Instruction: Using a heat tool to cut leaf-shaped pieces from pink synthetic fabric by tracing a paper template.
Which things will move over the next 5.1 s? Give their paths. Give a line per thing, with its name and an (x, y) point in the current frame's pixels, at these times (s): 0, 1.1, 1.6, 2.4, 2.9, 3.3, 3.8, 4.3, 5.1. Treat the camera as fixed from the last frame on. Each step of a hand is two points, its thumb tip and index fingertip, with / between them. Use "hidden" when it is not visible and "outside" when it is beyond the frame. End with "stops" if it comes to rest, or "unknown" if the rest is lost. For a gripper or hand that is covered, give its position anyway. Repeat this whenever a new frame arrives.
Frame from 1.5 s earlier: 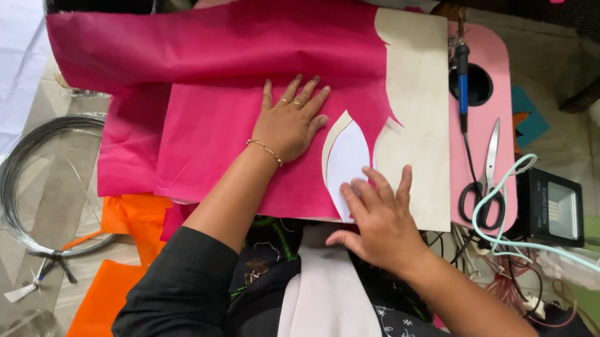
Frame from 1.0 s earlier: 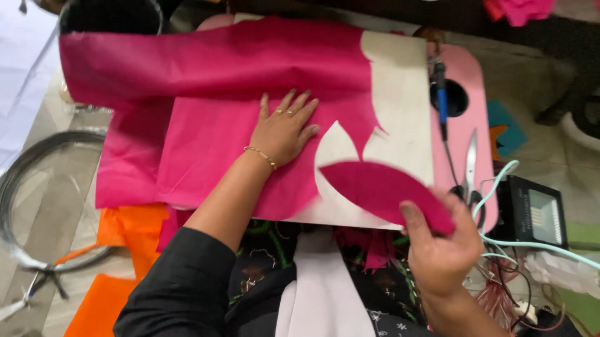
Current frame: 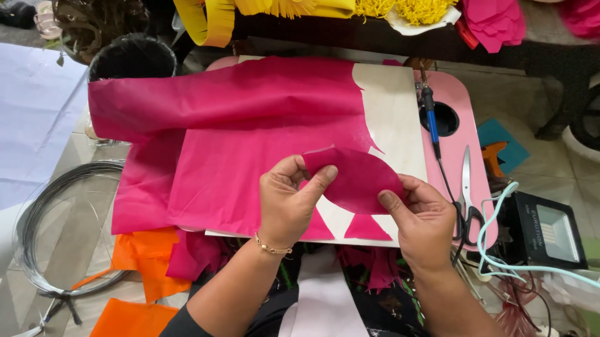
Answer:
white leaf-shaped paper template: hidden (294, 186) (301, 189) (397, 185) (350, 182) (354, 193) (353, 196) (353, 202) (343, 159)
pink leaf-shaped fabric piece: (354, 180) outside hidden hidden hidden hidden hidden hidden hidden
large pink fabric sheet: (242, 142) (242, 142) (242, 142) (256, 172) (250, 177) (254, 187) (261, 188) (262, 167) (262, 168)
left hand: (339, 168)/(329, 167) (262, 167)/(254, 153) (271, 170)/(266, 155) (317, 259)/(311, 217) (195, 121)/(181, 110) (198, 126)/(188, 131) (213, 132)/(187, 125) (206, 65)/(205, 63) (149, 241)/(187, 253)
right hand: (376, 190)/(387, 178) outside (426, 73)/(435, 57) (407, 192)/(413, 175) (358, 189)/(359, 174) (363, 199)/(360, 182) (364, 205)/(359, 188) (363, 210)/(360, 193) (348, 161)/(349, 148)

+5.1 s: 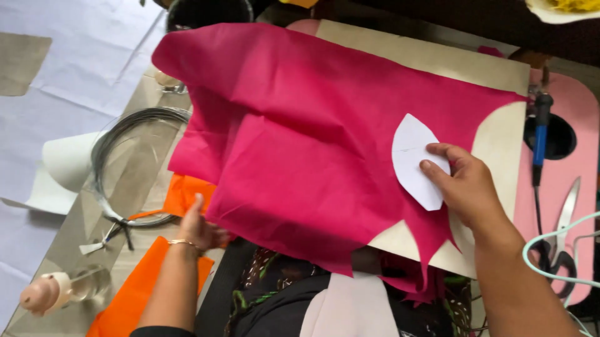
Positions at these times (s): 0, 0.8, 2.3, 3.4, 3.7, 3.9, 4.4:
white leaf-shaped paper template: (417, 161) (286, 43) (519, 171) (433, 185) stops
large pink fabric sheet: (314, 145) (291, 158) (323, 147) (335, 141) stops
left hand: (197, 195)/(228, 213) (189, 208)/(183, 195) (348, 193)/(350, 149) (428, 204)/(441, 159) (426, 202)/(442, 161) (425, 208)/(440, 161) (424, 210)/(438, 161)
right hand: (423, 165)/(427, 149) (315, 42)/(305, 29) (529, 187)/(549, 175) (481, 212)/(486, 199) (452, 226)/(456, 214) (450, 228)/(453, 214) (455, 229)/(454, 206)

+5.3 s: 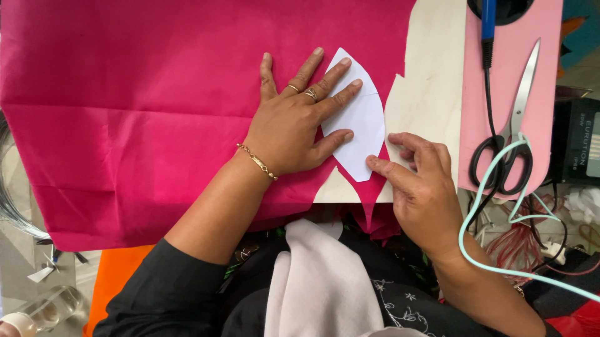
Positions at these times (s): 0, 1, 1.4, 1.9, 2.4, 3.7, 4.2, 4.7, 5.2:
white leaf-shaped paper template: (355, 116) (353, 118) (353, 118) (352, 119) (359, 121) (360, 123) (363, 122) stops
blue and black soldering iron: (488, 16) (488, 16) (488, 16) (488, 16) (488, 16) outside (527, 68) (491, 138) (449, 108)
left hand: (352, 134)/(360, 83) (350, 139)/(354, 87) (349, 139)/(352, 87) (350, 140)/(353, 88) (349, 146)/(349, 85) (352, 156)/(349, 78) (355, 151)/(345, 70) stops
right hand: (398, 164)/(368, 159) (397, 167)/(368, 162) (395, 167)/(367, 161) (398, 167)/(368, 162) (392, 169)/(370, 162) outside (496, 131)/(530, 79) (452, 140)/(476, 143) (428, 107)/(441, 95)

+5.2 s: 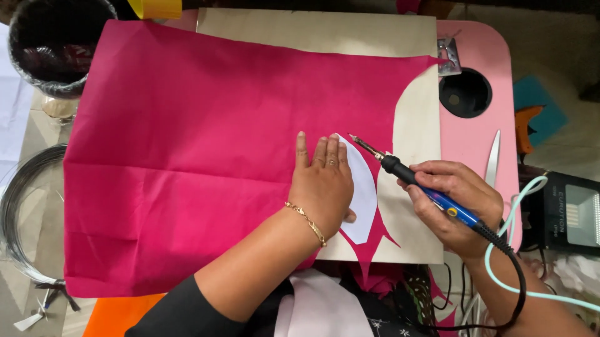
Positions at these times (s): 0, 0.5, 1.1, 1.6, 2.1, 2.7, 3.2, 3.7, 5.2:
blue and black soldering iron: (424, 189) (412, 176) (408, 175) (409, 173) (413, 175) (417, 179) (421, 185) (426, 189) (433, 214)
right hand: (409, 186)/(417, 178) (399, 175)/(407, 168) (394, 175)/(401, 166) (393, 174)/(398, 167) (397, 179)/(404, 168) (403, 182)/(408, 172) (408, 189)/(414, 177) (414, 193)/(418, 180) (420, 213)/(427, 205)

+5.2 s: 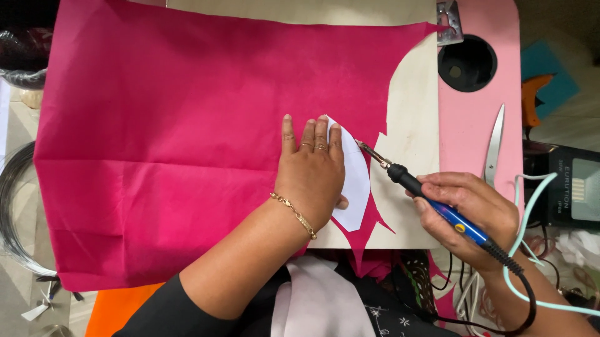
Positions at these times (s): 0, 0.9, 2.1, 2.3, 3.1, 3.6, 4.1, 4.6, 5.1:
blue and black soldering iron: (429, 201) (417, 220) (417, 234) (417, 235) (419, 247) (420, 259) (419, 266) (418, 273) (417, 282)
left hand: (343, 202)/(335, 126) (344, 201)/(335, 126) (340, 199)/(344, 137) (343, 200)/(349, 140) (345, 202)/(353, 145) stops
right hand: (416, 200)/(424, 191) (405, 220)/(415, 211) (406, 229)/(414, 222) (403, 230)/(413, 222) (405, 239)/(415, 234) (409, 247)/(417, 244) (406, 258)/(415, 252) (407, 265)/(413, 260) (407, 271)/(414, 267)

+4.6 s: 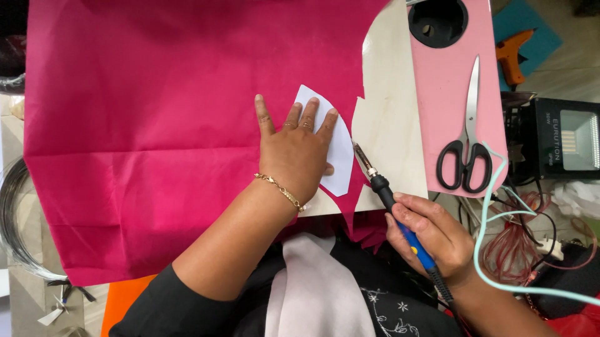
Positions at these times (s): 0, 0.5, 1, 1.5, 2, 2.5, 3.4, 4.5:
white leaf-shaped paper template: (334, 142) (335, 143) (326, 135) stops
blue and black soldering iron: (400, 220) (400, 228) (400, 228) (397, 234) (394, 241) (392, 250) (382, 260) (374, 276)
left hand: (331, 167)/(332, 111) (330, 168)/(332, 112) (331, 169)/(341, 129) (339, 174)/(346, 132) stops
right hand: (389, 214)/(395, 208) (390, 220)/(396, 214) (390, 219)/(396, 215) (387, 225)/(393, 220) (385, 232)/(391, 227) (382, 241)/(387, 235) (379, 247)/(379, 246) (366, 264)/(370, 262)

